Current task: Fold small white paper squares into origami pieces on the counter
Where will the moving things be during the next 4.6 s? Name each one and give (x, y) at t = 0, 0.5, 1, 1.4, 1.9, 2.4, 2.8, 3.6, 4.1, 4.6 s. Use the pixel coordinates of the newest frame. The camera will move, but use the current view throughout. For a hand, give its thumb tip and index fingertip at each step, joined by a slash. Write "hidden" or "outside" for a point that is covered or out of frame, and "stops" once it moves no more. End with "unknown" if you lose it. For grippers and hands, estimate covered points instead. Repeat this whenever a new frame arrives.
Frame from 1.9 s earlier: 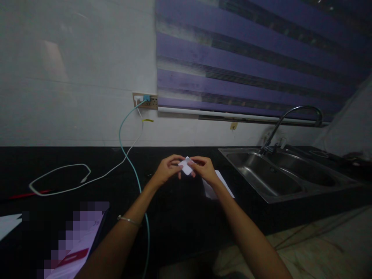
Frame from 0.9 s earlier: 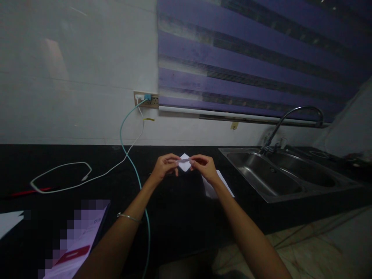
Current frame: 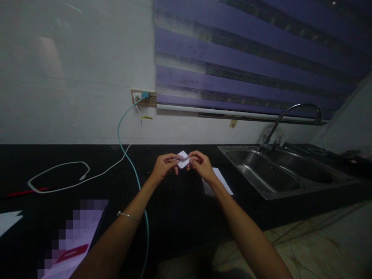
left hand: (180, 162)/(183, 159) (178, 159)/(180, 157) (183, 166)/(186, 159) (180, 165)/(186, 161) (183, 165)/(185, 163) (183, 161)/(183, 164) (183, 162)/(182, 171) stops
right hand: (190, 161)/(189, 158) (187, 160)/(187, 155) (187, 163)/(187, 160) (189, 161)/(190, 161) (189, 161)/(191, 162) (188, 163)/(193, 156) (188, 164)/(188, 159) (188, 160)/(187, 166) (187, 162)/(187, 168) (188, 161)/(188, 169)

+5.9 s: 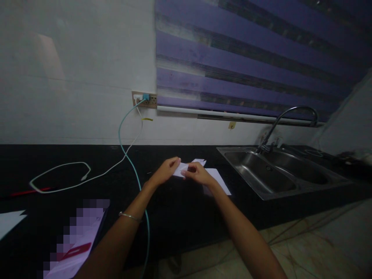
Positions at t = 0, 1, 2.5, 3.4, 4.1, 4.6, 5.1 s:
small white folded origami paper: (181, 170) (183, 166) (184, 168) (184, 166) (183, 161) stops
left hand: (181, 160)/(180, 168) (184, 160)/(180, 163) (184, 160)/(186, 171) (182, 160)/(182, 162) (180, 158)/(179, 160) (182, 159)/(181, 159) (181, 161)/(180, 164)
right hand: (183, 172)/(183, 175) (185, 166)/(184, 171) (184, 169)/(183, 173) (185, 166)/(184, 167) (186, 162)/(184, 166) (188, 159)/(185, 158) (188, 161)/(187, 162)

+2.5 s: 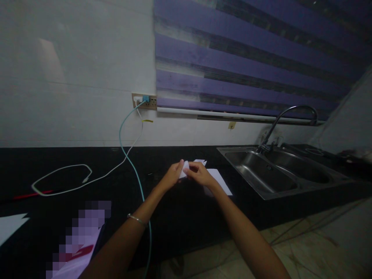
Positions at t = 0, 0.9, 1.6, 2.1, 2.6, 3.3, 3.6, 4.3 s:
small white folded origami paper: (184, 169) (185, 167) (184, 162) stops
left hand: (185, 160)/(186, 172) (183, 161)/(183, 163) (180, 159)/(179, 161) (182, 160)/(182, 160) (182, 162)/(181, 165) (182, 160)/(183, 162) (183, 161)/(184, 163) (182, 164)/(179, 164)
right hand: (184, 170)/(184, 174) (186, 167)/(185, 168) (187, 163)/(184, 167) (189, 160)/(186, 159) (188, 162)/(187, 163) (188, 162)/(187, 160) (189, 161)/(188, 161) (188, 163)/(188, 163)

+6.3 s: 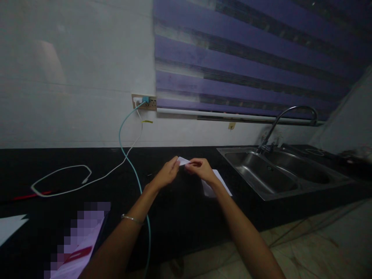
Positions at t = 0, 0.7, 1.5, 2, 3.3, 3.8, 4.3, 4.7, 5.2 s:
left hand: (181, 162)/(183, 166) (184, 161)/(185, 167) (185, 164)/(187, 170) (185, 163)/(184, 173) (184, 166)/(183, 158) (185, 167)/(184, 161) (185, 169)/(186, 164) stops
right hand: (185, 167)/(185, 166) (188, 162)/(185, 168) (190, 161)/(187, 169) (187, 164)/(187, 168) (188, 165)/(187, 161) (191, 162)/(196, 157) (185, 166)/(187, 171) stops

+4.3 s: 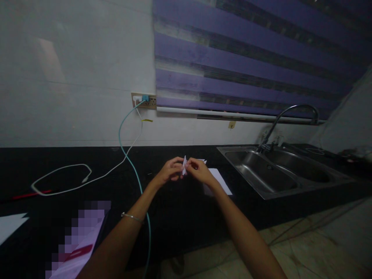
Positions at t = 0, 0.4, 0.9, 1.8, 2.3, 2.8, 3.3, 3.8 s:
left hand: (185, 168)/(186, 162) (186, 170)/(186, 164) (185, 169)/(186, 165) (182, 163)/(184, 162) (184, 159)/(183, 162) (185, 163)/(182, 174) stops
right hand: (185, 165)/(187, 170) (185, 167)/(186, 170) (186, 168)/(186, 168) (188, 164)/(184, 160) (188, 164)/(183, 159) (191, 164)/(189, 152) (185, 165)/(186, 170) (183, 170)/(185, 174)

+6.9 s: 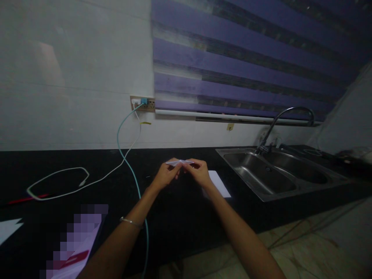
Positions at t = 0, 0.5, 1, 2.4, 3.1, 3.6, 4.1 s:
small white folded origami paper: (180, 163) (180, 165) (181, 163) (183, 170) (183, 176) (182, 180) (188, 172)
left hand: (182, 163)/(182, 169) (182, 165)/(179, 174) (179, 161)/(175, 177) (183, 168)/(183, 170) (179, 177)/(181, 178) (182, 176)/(180, 175) (183, 169)/(179, 173)
right hand: (183, 165)/(182, 165) (183, 165)/(184, 169) (186, 163)/(186, 171) (188, 171)/(184, 168) (188, 176)/(184, 175) (186, 178)/(181, 176) (193, 173)/(191, 172)

